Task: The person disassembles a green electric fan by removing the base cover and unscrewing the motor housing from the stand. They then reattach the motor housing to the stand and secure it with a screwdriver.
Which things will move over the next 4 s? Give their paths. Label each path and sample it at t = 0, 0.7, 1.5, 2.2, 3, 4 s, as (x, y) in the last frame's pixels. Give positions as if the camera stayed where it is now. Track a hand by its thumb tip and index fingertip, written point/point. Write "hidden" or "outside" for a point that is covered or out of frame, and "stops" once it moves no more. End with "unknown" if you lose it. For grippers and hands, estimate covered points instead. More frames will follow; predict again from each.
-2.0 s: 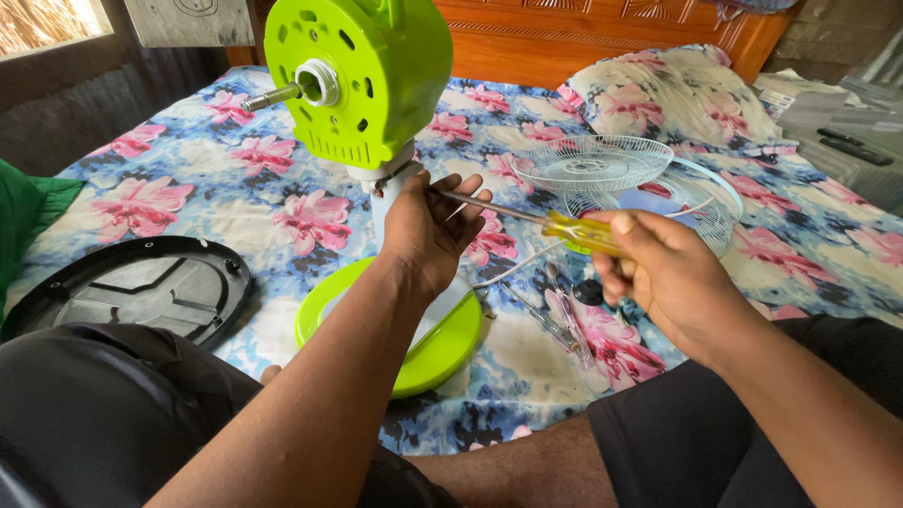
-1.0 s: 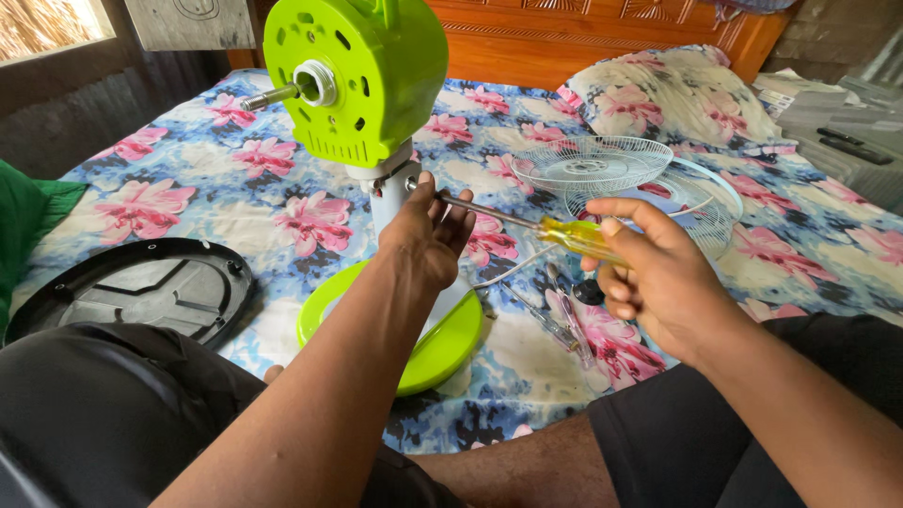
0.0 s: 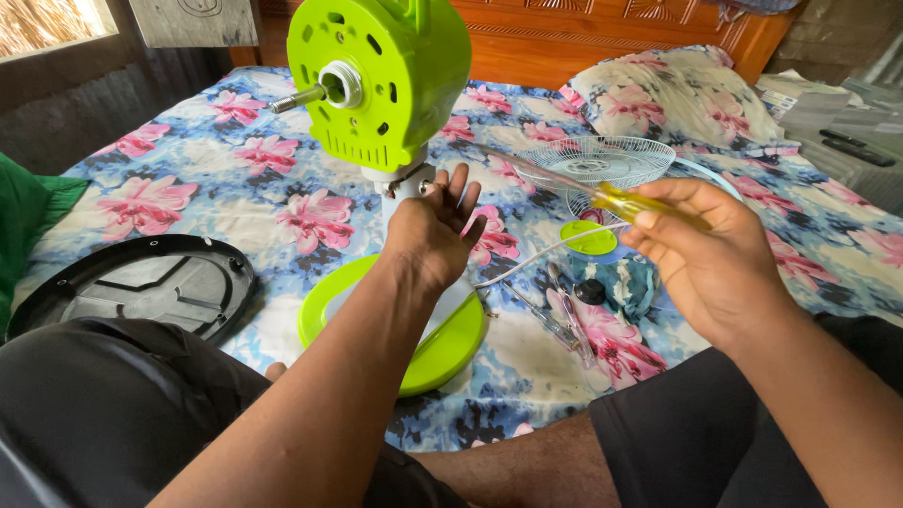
grey fan stand with green base: (395, 310) (395, 310) (395, 310) (395, 310) (395, 310) (415, 302)
yellow-handled screwdriver: (607, 196) (569, 292) (551, 366) stops
small metal bolt: (426, 188) (467, 198) (503, 243) (515, 243) (518, 255) (487, 285)
left hand: (437, 190)/(450, 176) (485, 210)/(479, 217) (512, 252)/(498, 248) (516, 250)/(510, 244) (478, 228)/(483, 239) (437, 223)/(415, 251)
right hand: (645, 219)/(640, 196) (596, 304)/(580, 287) (522, 249)/(514, 235) (533, 235)/(528, 260) (531, 255)/(527, 270) (503, 284)/(495, 280)

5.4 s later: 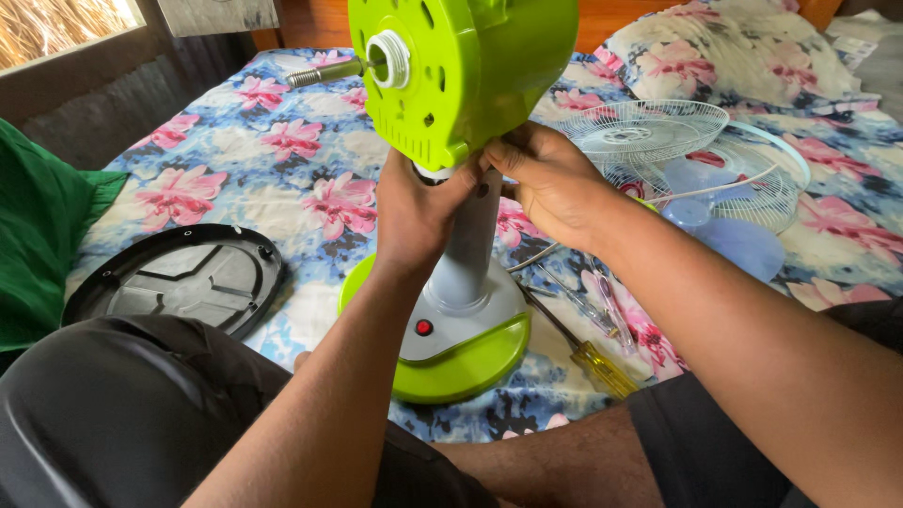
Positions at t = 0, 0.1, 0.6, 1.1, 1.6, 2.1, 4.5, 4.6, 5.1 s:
green fan motor housing: (463, 71) (467, 70) (470, 66) (476, 59) (477, 59) (481, 61) outside outside (699, 13)
left hand: (481, 161)/(451, 133) (483, 159)/(448, 131) (473, 154)/(454, 130) (467, 160)/(465, 130) (472, 164)/(471, 135) (488, 161)/(482, 139) (471, 97)/(482, 104) (465, 46)/(477, 57) outside
right hand: (495, 147)/(482, 139) (497, 146)/(482, 141) (491, 148)/(474, 146) (470, 193)/(472, 140) (486, 177)/(474, 145) (616, 19)/(539, 20) outside outside outside

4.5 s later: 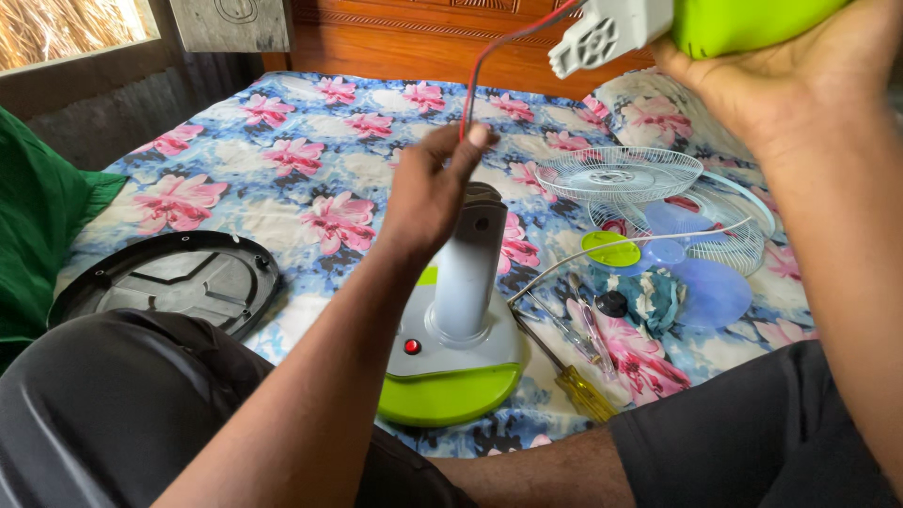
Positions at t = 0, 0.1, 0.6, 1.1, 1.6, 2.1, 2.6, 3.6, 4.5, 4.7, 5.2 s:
green fan motor housing: (734, 20) (759, 29) (686, 72) (676, 86) (703, 90) (751, 90) (764, 113) (707, 139) (724, 134) (726, 138) (697, 147)
grey fan stand with green base: (457, 327) (457, 327) (457, 327) (457, 327) (464, 323) (465, 321) (364, 207) (134, 222) (203, 237) stops
white power cord: (581, 254) (581, 254) (581, 254) (581, 254) (581, 254) (581, 254) (581, 254) (581, 254) (581, 254) (437, 276) (262, 163)
left hand: (485, 130)/(491, 136) (483, 87)/(491, 96) outside (572, 49)/(586, 78) (492, 214)/(451, 156) (497, 260)/(487, 232) (349, 117)/(310, 102) (110, 137)/(67, 140) (371, 306)/(348, 303) (365, 300)/(347, 308) (255, 206)/(269, 215)
right hand: outside outside (719, 47)/(642, 45) (665, 98)/(589, 91) (696, 110)/(611, 103) (750, 115)/(666, 102) (772, 139)/(706, 112) (719, 155)/(664, 129) (740, 154)/(690, 129) (732, 158)/(678, 136) (716, 160)/(669, 142)

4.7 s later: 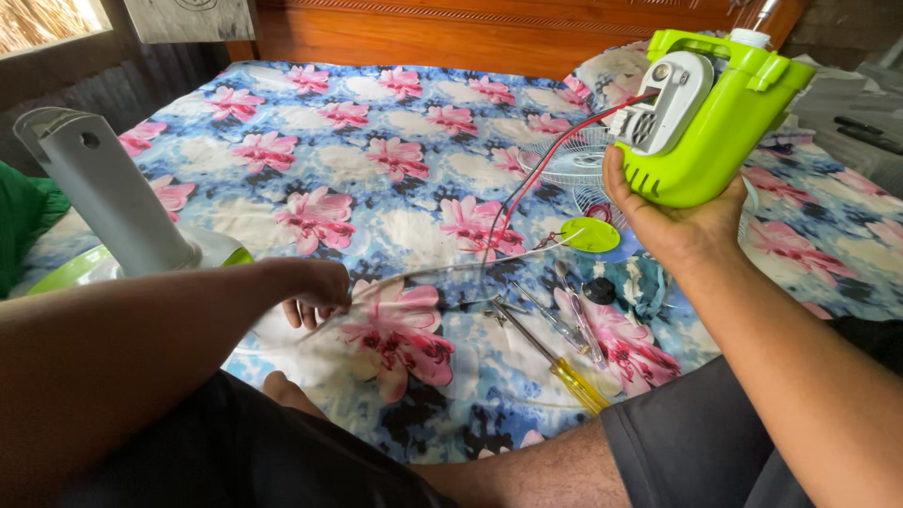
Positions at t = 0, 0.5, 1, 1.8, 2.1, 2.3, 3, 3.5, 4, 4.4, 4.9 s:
green fan motor housing: (710, 120) (681, 130) (656, 135) (607, 151) (590, 162) (581, 171) (581, 172) (555, 152) (552, 146) (551, 160) (584, 150)
white power cord: (416, 274) (230, 161) (270, 266) stops
left hand: (350, 299)/(332, 307) (232, 207)/(247, 215) (238, 222)/(256, 239) (452, 196)/(442, 215) (413, 187)/(402, 206) (395, 209)/(384, 216) (434, 197)/(430, 180) (470, 201)/(469, 198) (476, 226)/(474, 219) (482, 239)/(475, 230) (496, 194)/(497, 176)
right hand: (716, 140)/(661, 119) (700, 143)/(652, 126) (686, 153)/(635, 131) (667, 157)/(599, 150) (663, 164)/(587, 167) (659, 167)/(585, 172) (659, 164)/(590, 165) (638, 132)/(577, 140) (626, 116)/(593, 123) (621, 119)/(590, 129) (651, 136)/(589, 140)

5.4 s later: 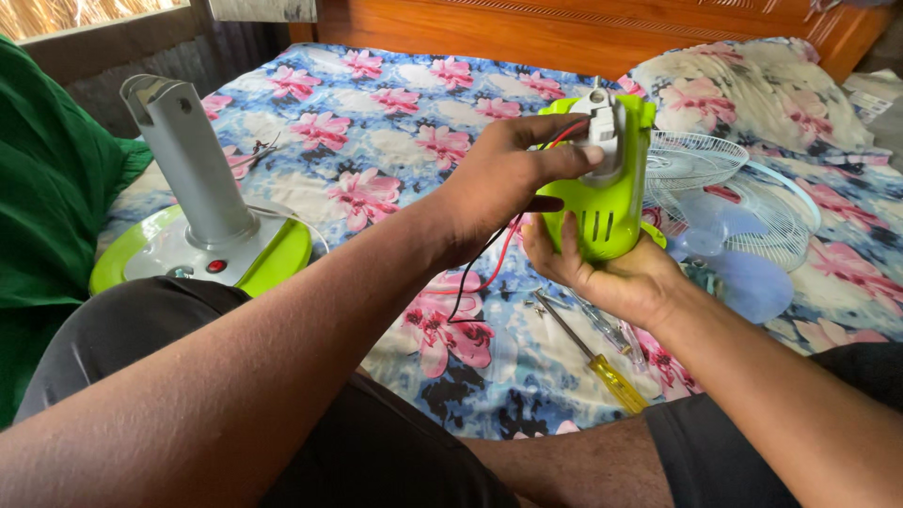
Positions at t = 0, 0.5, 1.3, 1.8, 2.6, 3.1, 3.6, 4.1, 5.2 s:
green fan motor housing: (600, 181) (599, 174) (608, 165) (620, 156) (634, 143) (628, 146) (554, 190) (447, 245) (445, 257)
thin clear-handled screwdriver: (594, 316) (594, 316) (594, 316) (594, 316) (594, 316) (594, 316) hidden hidden (541, 211)
left hand: (593, 156)/(594, 126) (602, 158)/(607, 117) (603, 162)/(614, 121) (598, 162)/(606, 124) (565, 173)/(546, 184) (545, 178)/(534, 190) (515, 169)/(486, 157) (447, 164)/(429, 163) (473, 190)/(454, 191)
right hand: (590, 200)/(541, 207) (590, 198)/(539, 203) (602, 182)/(555, 188) (623, 177)/(575, 183) (716, 145)/(626, 155) (711, 147)/(622, 155) (609, 200)/(531, 216) (486, 279)/(453, 319) (557, 221)/(538, 238)

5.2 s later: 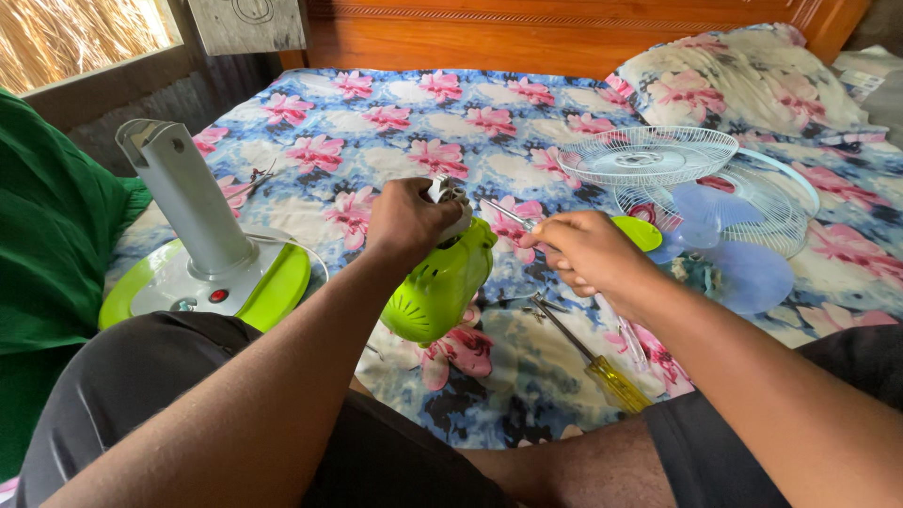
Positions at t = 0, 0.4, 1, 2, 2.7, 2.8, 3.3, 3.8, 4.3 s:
thin clear-handled screwdriver: (528, 223) (517, 236) (521, 240) (540, 249) (533, 245) (532, 246) (534, 247) (538, 223) (550, 325)
right hand: (543, 232)/(527, 250) (529, 247)/(514, 256) (530, 238)/(510, 254) (537, 241)/(530, 261) (531, 260)/(540, 249) (530, 259)/(539, 244) (528, 261)/(540, 242) (516, 241)/(524, 249) (529, 310)/(531, 318)

